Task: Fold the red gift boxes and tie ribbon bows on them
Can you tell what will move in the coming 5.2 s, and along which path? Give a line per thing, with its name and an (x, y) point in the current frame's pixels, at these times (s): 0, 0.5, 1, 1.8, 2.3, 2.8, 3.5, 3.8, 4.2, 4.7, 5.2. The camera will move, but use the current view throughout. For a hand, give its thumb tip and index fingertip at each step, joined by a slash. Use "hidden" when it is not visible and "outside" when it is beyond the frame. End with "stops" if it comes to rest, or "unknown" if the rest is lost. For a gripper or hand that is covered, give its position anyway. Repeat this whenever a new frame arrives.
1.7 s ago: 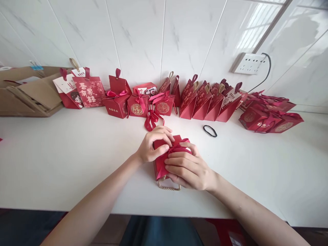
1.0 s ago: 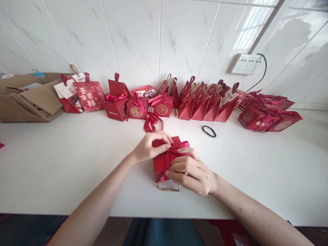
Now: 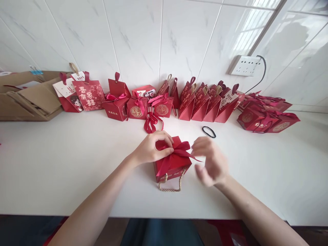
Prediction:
right hand: (194, 161)/(189, 161) (184, 155)/(189, 161) (185, 151)/(188, 152) (175, 178)/(164, 181) (192, 142)/(194, 151) (193, 162)/(205, 164) (169, 172)/(160, 160) (169, 172)/(167, 173) (180, 161)/(171, 162) (169, 171)/(168, 156) (176, 167)/(170, 168)

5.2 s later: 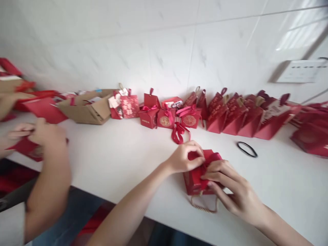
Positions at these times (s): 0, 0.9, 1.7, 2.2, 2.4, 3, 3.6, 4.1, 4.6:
red gift box with gold rope handles: (202, 174) (204, 172) (204, 172) (201, 173) (201, 173) (203, 172) (201, 176) (200, 186) (198, 187)
left hand: (203, 159)/(201, 162) (207, 165)/(203, 161) (206, 160)/(203, 160) (208, 163)/(202, 161) (208, 164)/(202, 160) (182, 137)/(173, 151) (191, 153)/(178, 167) (186, 163)/(170, 176) (180, 165)/(169, 181)
right hand: (208, 180)/(202, 180) (212, 170)/(219, 159) (240, 180)/(231, 182) (209, 182)/(204, 182) (205, 187)/(200, 186) (221, 148)/(222, 162) (216, 155)/(219, 166) (211, 163)/(218, 175) (211, 165)/(216, 175)

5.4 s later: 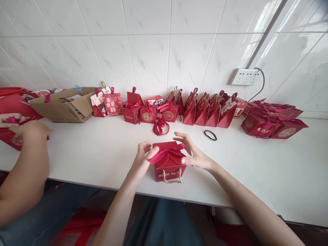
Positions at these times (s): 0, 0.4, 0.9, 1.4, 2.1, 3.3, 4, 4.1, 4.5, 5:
red gift box with gold rope handles: (169, 161) (169, 160) (169, 156) (170, 151) (171, 151) (174, 148) (190, 127) (191, 130) (187, 130) (195, 135)
left hand: (156, 145)/(151, 144) (160, 158)/(156, 143) (153, 154)/(150, 162) (154, 158)/(149, 172) (170, 159)/(169, 160) (172, 165)/(179, 165) (172, 166)/(174, 163) stops
right hand: (179, 161)/(175, 136) (176, 172)/(171, 137) (175, 169)/(171, 135) (175, 166)/(174, 133) (173, 166)/(176, 134) (175, 166)/(185, 135) (206, 126)/(189, 125) (206, 126)/(187, 126) (204, 130)/(193, 125) (193, 153)/(216, 130)

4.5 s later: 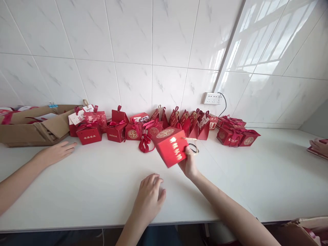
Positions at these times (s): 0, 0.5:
red gift box with gold rope handles: (172, 146) (179, 150)
right hand: (186, 145)/(177, 140) (179, 169)/(195, 144)

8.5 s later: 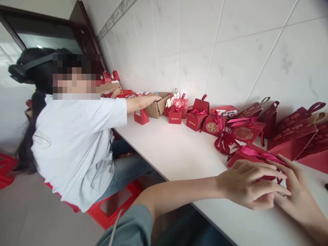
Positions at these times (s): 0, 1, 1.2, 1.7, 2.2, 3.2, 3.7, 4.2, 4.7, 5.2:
red gift box with red cord handles: (254, 163) (257, 174) (258, 178) (261, 177) (261, 181) (257, 177) (256, 176) (257, 178) (255, 177) (261, 178)
left hand: (273, 193)/(281, 192) (241, 145)/(241, 155) (231, 136)/(237, 149) (234, 137)/(238, 149) (242, 154)/(238, 163) (242, 164)/(234, 171) (241, 160)/(229, 162) (238, 160)/(231, 163) (235, 155)/(226, 155) (228, 147)/(218, 146)
right hand: (264, 182)/(267, 161) (283, 182)/(282, 164) (299, 178)/(291, 166) (310, 180)/(301, 170) (291, 180)/(283, 177) (286, 178)/(277, 172) (284, 177)/(277, 171) (293, 168)/(283, 179) (284, 178)/(291, 191) (315, 185)/outside

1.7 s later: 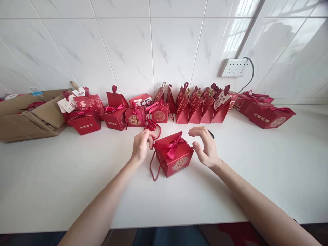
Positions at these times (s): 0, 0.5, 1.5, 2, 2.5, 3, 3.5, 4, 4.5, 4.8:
left hand: (147, 130)/(155, 138) (160, 141)/(161, 149) (159, 154)/(158, 162) (158, 151)/(151, 157) (156, 151)/(153, 156) (153, 148)/(148, 151) (144, 143)/(137, 146) (124, 132)/(114, 139) (110, 121)/(113, 128) (163, 140)/(165, 133)
right hand: (193, 141)/(188, 136) (187, 147)/(184, 145) (185, 145)/(181, 143) (184, 145)/(181, 143) (185, 136)/(185, 146) (184, 147)/(190, 153) (196, 142)/(205, 145) (225, 124)/(225, 136) (248, 115)/(242, 133) (193, 134)/(189, 132)

